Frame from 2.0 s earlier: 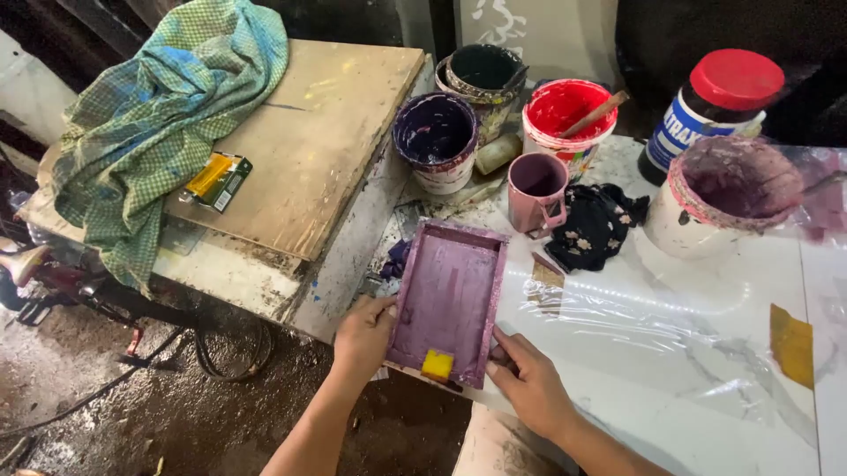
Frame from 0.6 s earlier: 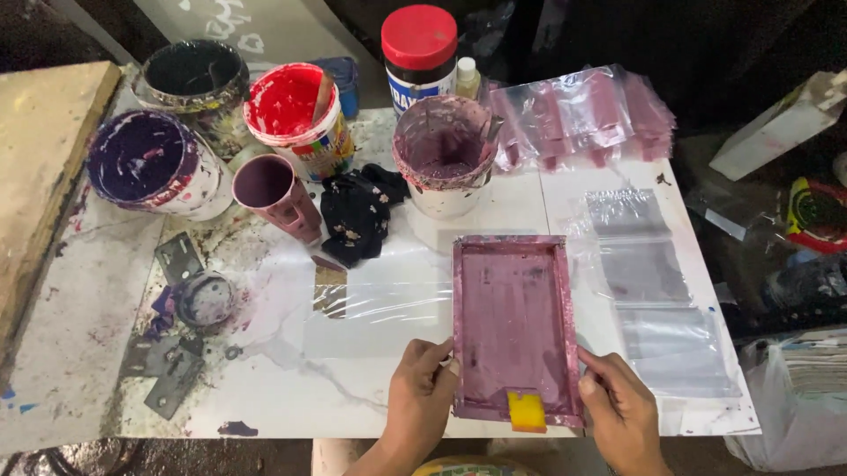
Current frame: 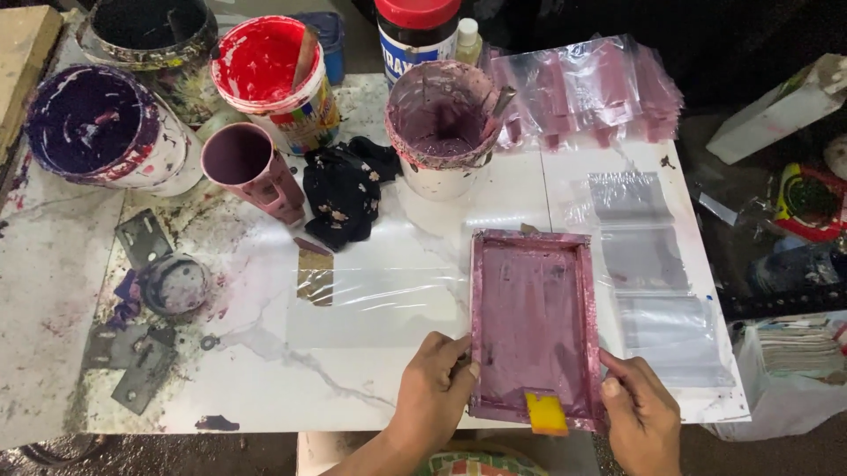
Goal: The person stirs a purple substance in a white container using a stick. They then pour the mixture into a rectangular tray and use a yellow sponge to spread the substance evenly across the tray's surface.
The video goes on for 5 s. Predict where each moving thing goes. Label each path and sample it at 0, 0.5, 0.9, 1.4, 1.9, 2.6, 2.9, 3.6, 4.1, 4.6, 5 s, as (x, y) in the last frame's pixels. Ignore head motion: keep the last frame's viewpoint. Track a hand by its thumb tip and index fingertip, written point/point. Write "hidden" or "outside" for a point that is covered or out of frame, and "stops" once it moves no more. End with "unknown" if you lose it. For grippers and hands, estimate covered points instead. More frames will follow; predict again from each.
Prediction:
purple rectangular screen-printing tray: (533, 328) (532, 328) (527, 325) (519, 320) (514, 315) (508, 309) (507, 309) (505, 308) (506, 308) (504, 310) (503, 329)
yellow sponge squeegee: (545, 413) (543, 415) (540, 409) (533, 405) (528, 398) (523, 394) (521, 392) stops
left hand: (471, 366)/(474, 341) (468, 371)/(474, 345) (466, 365)/(470, 338) (459, 364)/(469, 361) (455, 356)/(459, 332) (450, 352)/(464, 337) (449, 351)/(459, 332) (448, 352)/(461, 342) (448, 353)/(455, 334) (449, 348)/(448, 311) (445, 345)/(454, 315)
right hand: (610, 382)/(602, 353) (608, 380)/(599, 351) (602, 377)/(594, 347) (593, 371)/(586, 342) (585, 366)/(580, 337) (579, 363)/(573, 333) (578, 361)/(573, 331) (575, 361)/(570, 329) (574, 357)/(570, 329) (568, 348)/(568, 321) (567, 346)/(560, 316)

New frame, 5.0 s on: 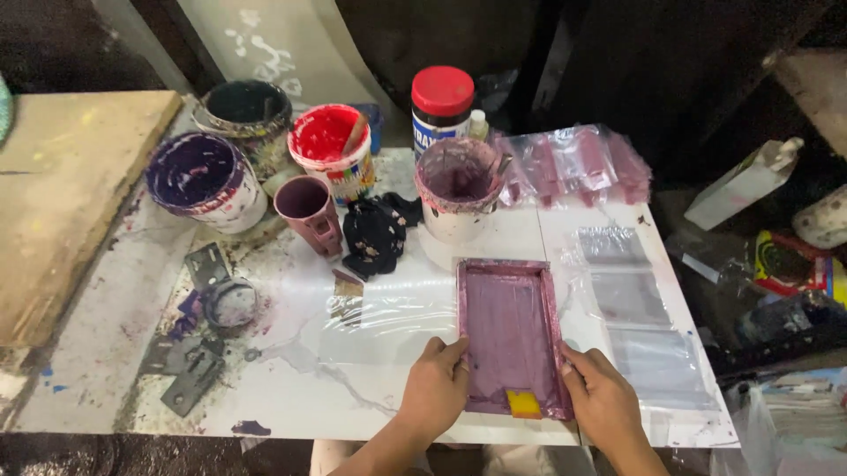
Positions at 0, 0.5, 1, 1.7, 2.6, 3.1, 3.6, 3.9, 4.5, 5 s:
white container of mauve paint: (459, 188) (459, 188) (467, 185) (465, 205) (432, 331) (435, 354) (442, 336) (447, 345) (446, 349) (448, 359)
mauve paint-coated stirring stick: (498, 176) (498, 176) (509, 177) (495, 225) (479, 370) (475, 400) (466, 381) (498, 375) (473, 395) (473, 405)
left hand: (459, 362)/(466, 337) (436, 292)/(422, 261) (429, 211)/(424, 198) (396, 213)/(405, 208) (328, 318)/(399, 286) (329, 329)/(399, 305) (345, 319)/(417, 293) (355, 314)/(414, 293) (355, 318)/(411, 298) (360, 321)/(413, 304)
right hand: (567, 368)/(561, 344) (544, 304)/(542, 276) (551, 180)/(519, 186) (561, 204)/(507, 187) (503, 428)/(501, 402) (484, 426)/(483, 405) (485, 413)/(480, 400) (522, 398)/(510, 384) (493, 414)/(484, 397) (495, 419)/(485, 408)

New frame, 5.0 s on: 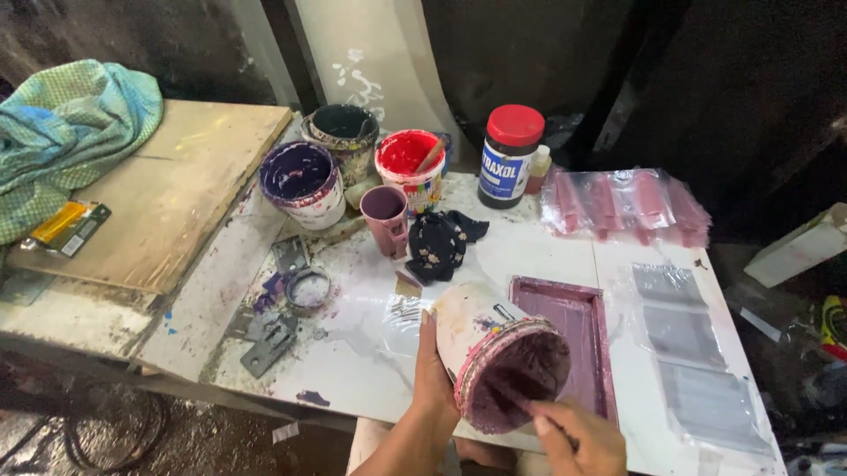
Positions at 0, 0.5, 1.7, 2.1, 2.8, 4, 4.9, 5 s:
mauve paint-coated stirring stick: (521, 402) (540, 370) (535, 385) (543, 367) (536, 381) (546, 373) (553, 372) (541, 389)
right hand: (541, 419)/(531, 409) (553, 411)/(550, 383) (560, 408)/(552, 389) (560, 406)/(556, 389) (544, 409)/(545, 398) (572, 412)/(568, 390) (574, 411)/(569, 395) (551, 416)/(549, 411)

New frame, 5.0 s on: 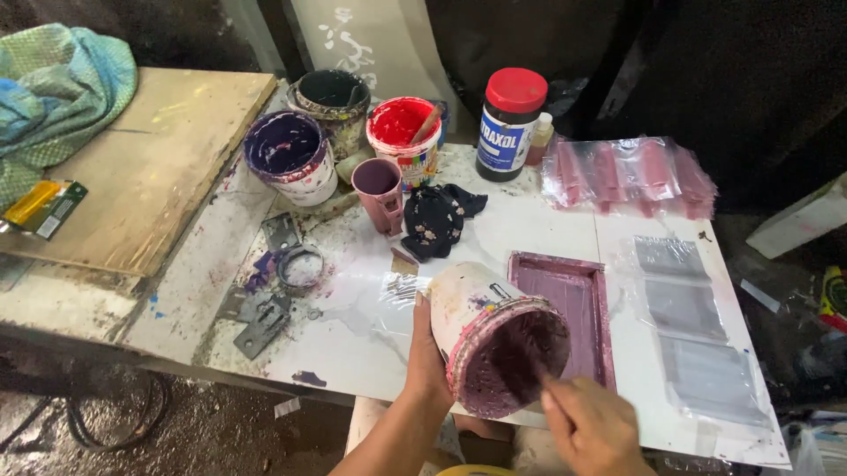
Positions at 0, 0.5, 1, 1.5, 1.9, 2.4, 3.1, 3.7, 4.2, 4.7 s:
mauve paint-coated stirring stick: (540, 369) (527, 379) (519, 387) (526, 381) (531, 372) (525, 376) (544, 373) (526, 389) (544, 375) (533, 381)
right hand: (549, 396)/(548, 391) (562, 400)/(545, 387) (545, 406)/(528, 391) (560, 408)/(547, 391) (567, 397)/(549, 383) (530, 412)/(528, 388) (553, 404)/(552, 381) (534, 422)/(536, 394) (545, 404)/(548, 388) (544, 411)/(537, 381)

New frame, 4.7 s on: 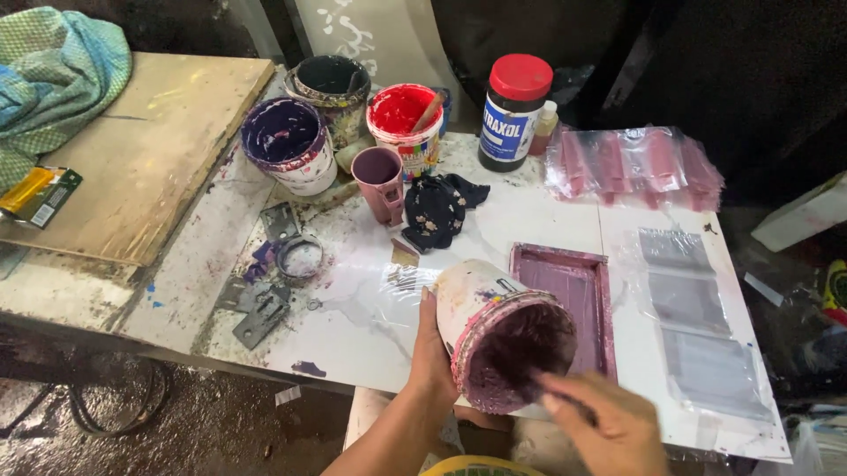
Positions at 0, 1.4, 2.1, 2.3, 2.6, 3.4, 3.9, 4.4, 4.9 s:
mauve paint-coated stirring stick: (536, 377) (529, 377) (551, 370) (546, 377) (564, 354) (561, 369) (543, 386) (559, 375) (563, 366)
right hand: (546, 407)/(540, 378) (568, 410)/(555, 390) (576, 408)/(570, 394) (550, 401)/(554, 386) (583, 398)/(579, 376) (570, 401)/(570, 383) (586, 413)/(573, 392) (569, 414)/(568, 392) (588, 404)/(586, 387)

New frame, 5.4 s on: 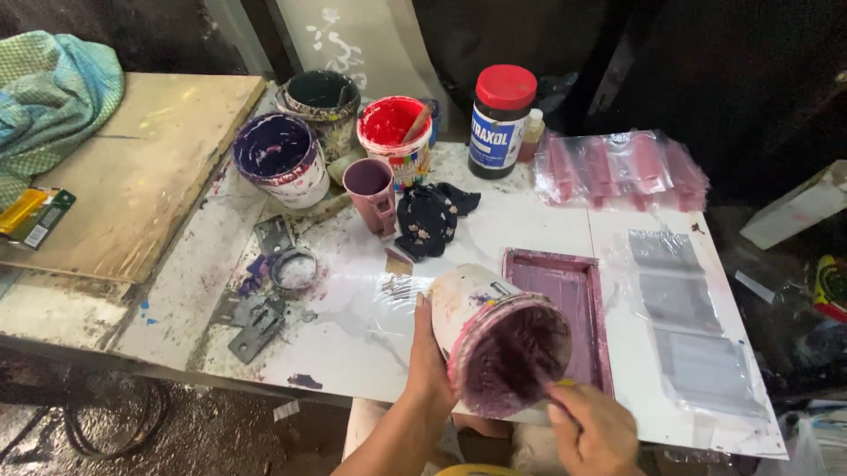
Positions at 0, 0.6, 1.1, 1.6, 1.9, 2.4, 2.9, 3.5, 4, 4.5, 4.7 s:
mauve paint-coated stirring stick: (540, 376) (555, 364) (532, 394) (557, 371) (533, 380) (543, 378) (550, 366) (527, 393) (523, 395) (528, 387) (544, 361)
right hand: (556, 405)/(551, 386) (572, 399)/(567, 382) (567, 425)/(557, 403) (569, 419)/(567, 400) (586, 424)/(566, 407) (545, 418)/(545, 389) (559, 404)/(556, 379) (559, 416)/(546, 398) (545, 417)/(533, 401) (555, 415)/(546, 391) (551, 399)/(549, 377)

